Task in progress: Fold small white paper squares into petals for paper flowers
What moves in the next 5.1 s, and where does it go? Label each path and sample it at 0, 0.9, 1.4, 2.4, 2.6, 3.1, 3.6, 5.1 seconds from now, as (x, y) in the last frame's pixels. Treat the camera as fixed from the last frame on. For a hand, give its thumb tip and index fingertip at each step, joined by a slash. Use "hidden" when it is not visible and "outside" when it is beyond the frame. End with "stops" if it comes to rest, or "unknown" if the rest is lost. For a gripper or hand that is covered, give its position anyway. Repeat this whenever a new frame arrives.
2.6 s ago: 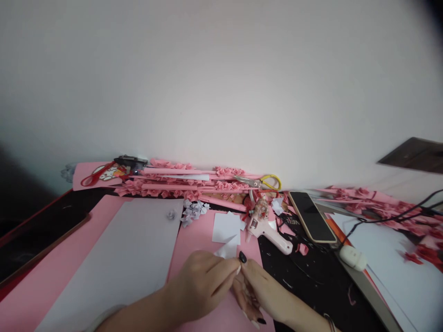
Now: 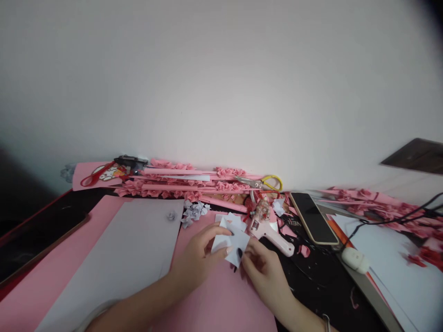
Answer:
small white paper square with creases: (233, 243) (235, 255) (232, 260) (234, 267) (233, 259) (239, 252) (238, 256) (233, 251)
left hand: (228, 247)/(231, 237) (225, 241)/(232, 248) (228, 255)/(232, 253) (230, 244)/(213, 257) (224, 232)/(214, 253) (235, 258)/(228, 252) (235, 276)/(235, 250) (231, 248)/(233, 244)
right hand: (239, 253)/(233, 248) (247, 241)/(242, 246) (236, 251)/(236, 257) (245, 246)/(263, 262) (251, 238)/(255, 259) (241, 254)/(241, 247) (241, 259)/(240, 245) (242, 249)/(237, 245)

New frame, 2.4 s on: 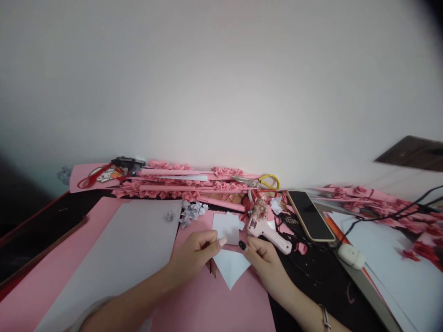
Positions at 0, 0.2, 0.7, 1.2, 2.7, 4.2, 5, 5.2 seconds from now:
small white paper square with creases: (230, 265) (230, 257) (236, 250) (235, 253) (230, 248) (231, 254) (228, 246) (228, 246)
left hand: (227, 242)/(211, 255) (221, 230)/(211, 251) (232, 255)/(225, 250) (232, 274)/(232, 248) (227, 246)/(230, 242) (219, 240)/(227, 246) (225, 240)/(228, 232) (225, 239)/(230, 237)
right hand: (242, 243)/(260, 259) (247, 236)/(252, 256) (238, 251)/(238, 244) (238, 257)/(237, 243) (239, 247)/(234, 243) (248, 245)/(239, 247) (236, 246)/(235, 238) (236, 246)/(235, 238)

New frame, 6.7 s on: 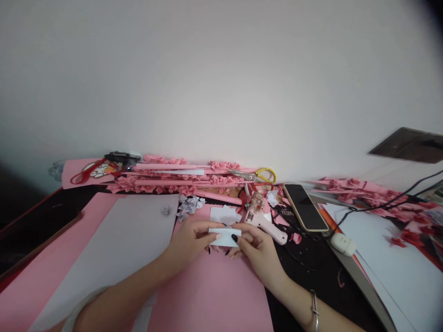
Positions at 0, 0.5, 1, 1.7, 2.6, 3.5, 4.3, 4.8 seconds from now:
small white paper square with creases: (225, 237) (224, 237) (224, 237) (224, 238) (227, 261) (227, 251) (223, 254) (223, 254)
left hand: (219, 236)/(227, 227) (218, 235)/(226, 227) (217, 233)/(226, 227) (219, 237)/(224, 235) (225, 263)/(220, 263) (226, 253)/(217, 254) (223, 244)/(221, 255) (224, 243)/(199, 247)
right hand: (234, 237)/(232, 229) (236, 234)/(231, 227) (235, 236)/(233, 228) (236, 238)/(231, 229) (228, 250)/(234, 265) (246, 228)/(258, 249) (233, 248)/(235, 262) (233, 246)/(236, 261)

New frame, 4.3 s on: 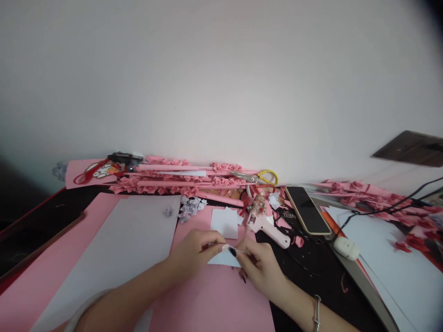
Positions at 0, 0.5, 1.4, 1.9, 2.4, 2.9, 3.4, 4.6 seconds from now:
small white paper square with creases: (225, 256) (225, 257) (229, 245) (230, 241) (233, 234) (228, 243) stops
left hand: (225, 246)/(223, 257) (226, 245)/(201, 250) (228, 260)/(233, 235) (223, 232)/(229, 244) (223, 235)/(223, 244) (225, 239)/(230, 232) (220, 231)/(226, 241) (224, 242)/(230, 234)
right hand: (235, 251)/(236, 265) (235, 249)/(238, 264) (237, 248)/(238, 248) (235, 240)/(233, 243) (236, 238)/(234, 240) (234, 240)/(230, 242) (246, 238)/(235, 241) (234, 241)/(231, 236)

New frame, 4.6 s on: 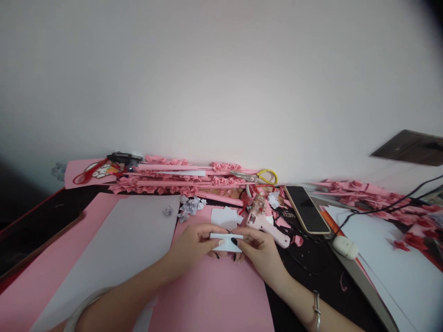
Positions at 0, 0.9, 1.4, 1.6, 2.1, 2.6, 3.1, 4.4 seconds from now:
small white paper square with creases: (226, 243) (226, 240) (225, 240) (225, 240) (225, 240) (225, 241) (231, 260) (229, 247)
left hand: (223, 242)/(230, 234) (223, 238)/(228, 231) (223, 239)/(228, 230) (224, 240)/(228, 231) (223, 240)/(228, 232) (222, 240)/(227, 234) (227, 257)/(234, 241) (225, 247)/(229, 236)
right hand: (234, 240)/(231, 235) (237, 236)/(232, 232) (236, 235)/(231, 230) (236, 235)/(231, 230) (236, 235)/(231, 231) (236, 238)/(233, 233) (233, 249)/(239, 261) (239, 238)/(245, 256)

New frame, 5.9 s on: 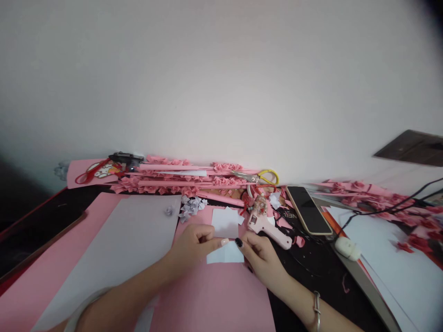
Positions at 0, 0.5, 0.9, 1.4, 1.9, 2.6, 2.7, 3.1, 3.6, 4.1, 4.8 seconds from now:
small white paper square with creases: (226, 253) (221, 239) (221, 237) (222, 238) (222, 236) (223, 236) (223, 236) (224, 238) (223, 234) (224, 233) (231, 240)
left hand: (225, 240)/(199, 243) (219, 227)/(196, 238) (217, 224)/(197, 238) (218, 226)/(198, 241) (217, 224)/(198, 239) (217, 224)/(198, 239) (217, 225)/(198, 239) (219, 227)/(198, 240) (216, 221)/(199, 239) (216, 221)/(201, 238) (221, 231)/(207, 248)
right hand: (238, 240)/(246, 261) (240, 235)/(244, 254) (242, 231)/(241, 239) (239, 236)/(235, 249) (239, 234)/(238, 243) (241, 232)/(239, 242) (242, 231)/(239, 240) (240, 233)/(240, 245) (242, 232)/(236, 239) (238, 239)/(234, 242) (236, 242)/(235, 245)

